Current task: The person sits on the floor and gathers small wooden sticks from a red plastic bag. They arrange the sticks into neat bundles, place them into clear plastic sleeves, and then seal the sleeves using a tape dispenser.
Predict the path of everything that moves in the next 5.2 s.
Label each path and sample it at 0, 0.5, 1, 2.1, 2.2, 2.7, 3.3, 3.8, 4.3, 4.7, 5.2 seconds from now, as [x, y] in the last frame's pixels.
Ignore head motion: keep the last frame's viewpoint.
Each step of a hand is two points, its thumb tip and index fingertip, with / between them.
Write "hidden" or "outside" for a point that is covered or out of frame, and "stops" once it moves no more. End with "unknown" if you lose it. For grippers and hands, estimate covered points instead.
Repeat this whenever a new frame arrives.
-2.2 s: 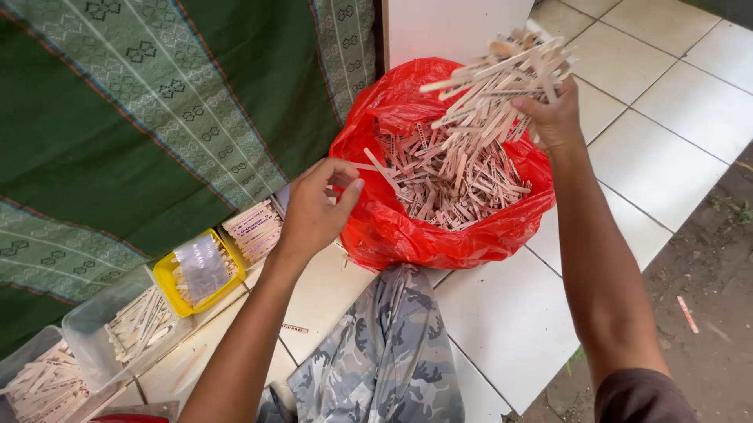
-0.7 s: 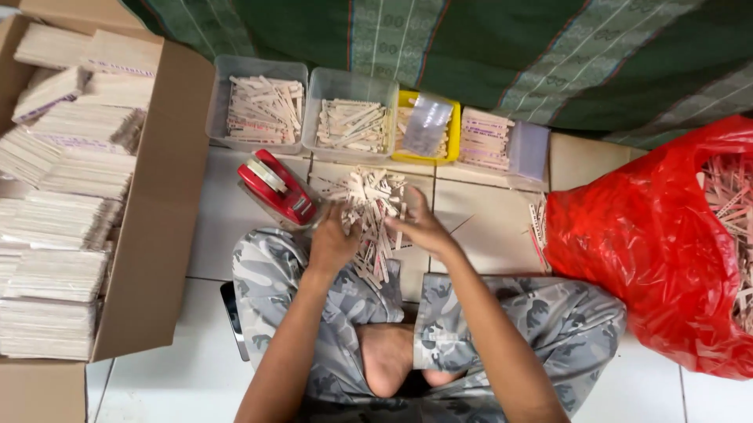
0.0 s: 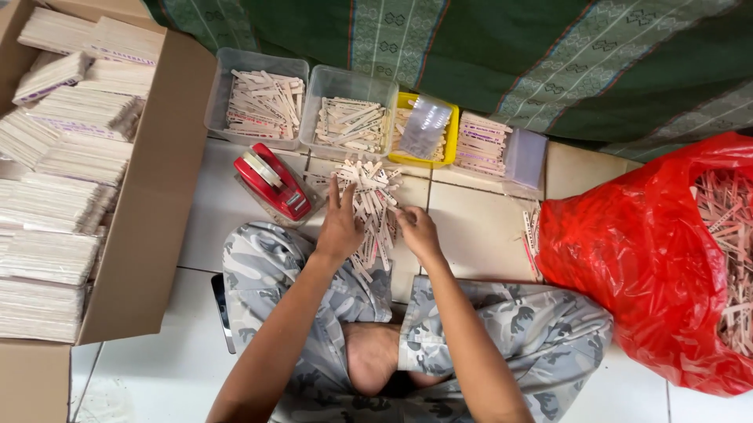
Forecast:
bunch of small wooden sticks: [372, 211] [366, 206] [379, 209] [409, 218] [426, 216] [421, 216] [430, 215] [442, 213] [435, 217] [440, 217] [421, 209]
left hand: [357, 223]/[357, 186] [373, 192]/[346, 177] [393, 223]/[372, 199] [403, 243]/[390, 225] [422, 228]/[411, 214] [409, 211]/[410, 209] [407, 218]/[391, 172] [416, 221]/[429, 184] [427, 213]/[430, 209] [424, 221]/[422, 191] [429, 222]/[423, 188]
right hand: [398, 209]/[404, 209] [373, 193]/[386, 201] [403, 190]/[398, 192] [380, 211]/[394, 206] [394, 209]/[412, 195] [400, 206]/[423, 191] [399, 208]/[407, 197] [410, 204]/[409, 203] [408, 208]/[415, 202] [408, 207]/[420, 198] [396, 220]/[418, 199]

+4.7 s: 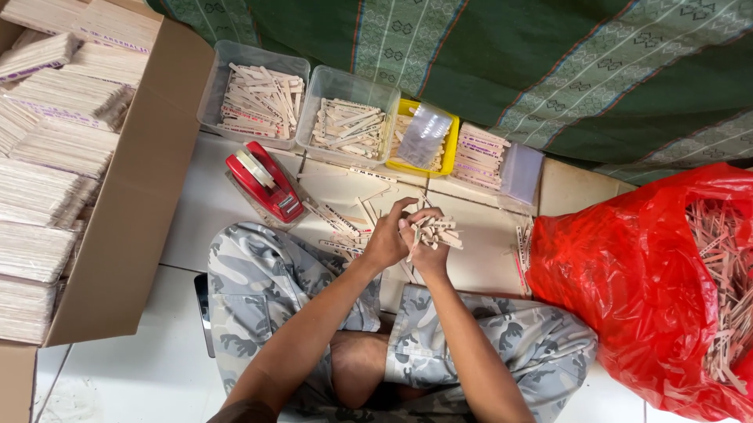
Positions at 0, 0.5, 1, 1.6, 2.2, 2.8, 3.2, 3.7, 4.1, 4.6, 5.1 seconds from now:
bunch of small wooden sticks: [432, 230] [413, 219] [406, 228] [414, 225] [414, 225] [412, 233] [399, 230] [452, 218] [435, 220] [490, 222] [474, 214]
left hand: [415, 232]/[415, 202] [420, 234]/[416, 199] [419, 261]/[425, 203] [436, 260]/[432, 204] [417, 211]/[433, 207] [428, 223]/[428, 214] [403, 198]/[422, 199] [438, 244]/[415, 190] [413, 252]/[418, 215] [458, 253]/[464, 231] [387, 235]/[389, 206]
right hand: [400, 218]/[413, 210] [387, 228]/[410, 208] [387, 227]/[397, 220] [414, 251]/[423, 242] [425, 277]/[433, 268] [381, 247]/[388, 236] [380, 239]/[385, 227] [440, 204]/[446, 198] [414, 213]/[429, 202] [473, 210]/[490, 213] [461, 206]/[475, 207]

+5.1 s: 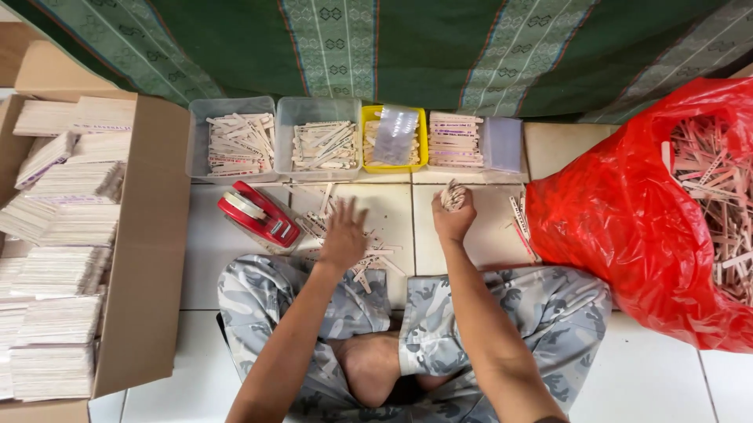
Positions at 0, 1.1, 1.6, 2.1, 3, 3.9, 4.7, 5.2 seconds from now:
bunch of small wooden sticks: [453, 197] [410, 224] [395, 232] [397, 227] [415, 218] [429, 215] [431, 201] [393, 227]
left hand: [370, 238]/[366, 211] [362, 221]/[373, 227] [376, 222]/[379, 224] [378, 221]/[385, 217] [385, 223]/[381, 219] [376, 220]/[379, 216] [379, 223]/[385, 220] [382, 224]/[387, 218]
right hand: [439, 193]/[452, 190] [390, 228]/[405, 213] [376, 236]/[385, 226] [385, 230]/[394, 225] [390, 225]/[404, 212] [408, 217]/[423, 205] [416, 197]/[426, 195] [387, 230]/[395, 222]

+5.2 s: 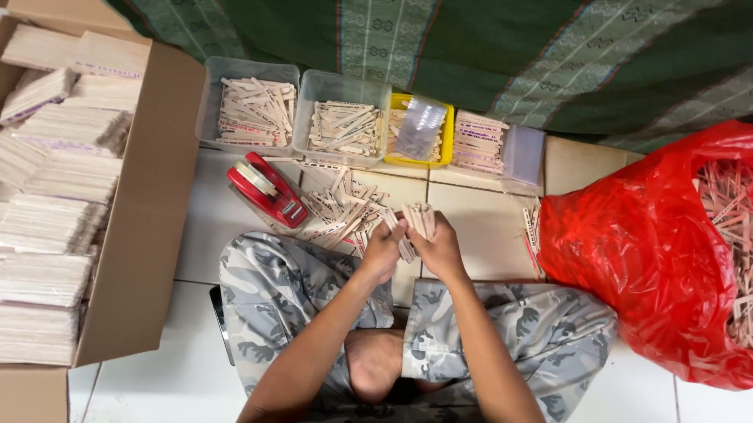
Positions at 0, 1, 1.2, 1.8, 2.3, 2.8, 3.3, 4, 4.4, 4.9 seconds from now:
left hand: [402, 219]/[407, 213] [406, 220]/[411, 224] [415, 219]/[421, 224] [408, 218]/[411, 227] [402, 214]/[409, 208] [414, 218]/[415, 215] [408, 213]/[408, 210] [401, 212]/[403, 209] [420, 216]/[417, 214] [410, 215]/[410, 208]
right hand: [411, 228]/[420, 220] [417, 231]/[423, 225] [426, 226]/[436, 222] [417, 229]/[423, 222] [428, 224]/[434, 216] [420, 228]/[426, 222] [432, 222]/[442, 217] [439, 223]/[443, 221] [420, 225]/[426, 221] [425, 222]/[436, 227]

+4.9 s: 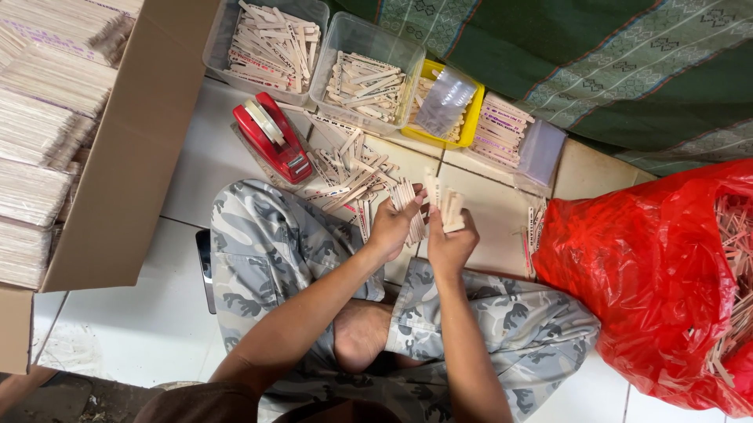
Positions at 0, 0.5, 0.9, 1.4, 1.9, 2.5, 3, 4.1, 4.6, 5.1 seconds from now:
bunch of small wooden sticks: [426, 207] [418, 201] [411, 205] [416, 204] [409, 204] [414, 206] [408, 203] [402, 203] [405, 203] [378, 183]
left hand: [420, 197]/[421, 190] [415, 197]/[413, 193] [422, 204]/[416, 199] [433, 203]/[427, 194] [425, 201]/[417, 195] [424, 216]/[415, 207] [430, 202]/[425, 200] [430, 203]/[417, 196] [421, 211]/[411, 203] [399, 186]/[394, 180]
right hand: [436, 207]/[446, 215] [442, 209]/[448, 208] [425, 212]/[428, 207] [447, 208]/[446, 210] [439, 203]/[435, 201] [446, 203]/[443, 210] [434, 203]/[435, 208] [436, 209]/[436, 208] [429, 214]/[436, 209] [429, 199]/[440, 189]

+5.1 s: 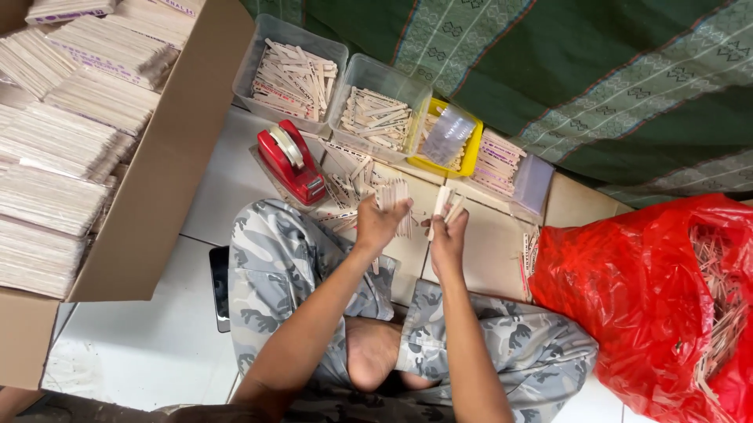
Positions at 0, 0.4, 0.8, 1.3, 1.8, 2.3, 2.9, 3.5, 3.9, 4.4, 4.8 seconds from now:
bunch of small wooden sticks: [393, 200] [433, 230] [462, 249] [449, 235] [436, 222] [444, 215] [447, 227] [449, 223] [458, 219] stops
left hand: [413, 203]/[407, 197] [454, 240]/[454, 226] [465, 259]/[462, 262] [469, 256]/[470, 253] [454, 219]/[450, 219] [456, 217]/[439, 197] [451, 224]/[460, 207] [441, 221]/[449, 209] [448, 146]/[440, 126] [450, 138]/[433, 128] [445, 127]/[441, 111]
right hand: [436, 217]/[447, 207] [488, 185]/[476, 170] [458, 218]/[463, 207] [453, 215]/[463, 194] [443, 250]/[452, 227] [441, 245]/[457, 225] [442, 239]/[455, 215] [443, 237]/[457, 216] [455, 231]/[466, 207] stops

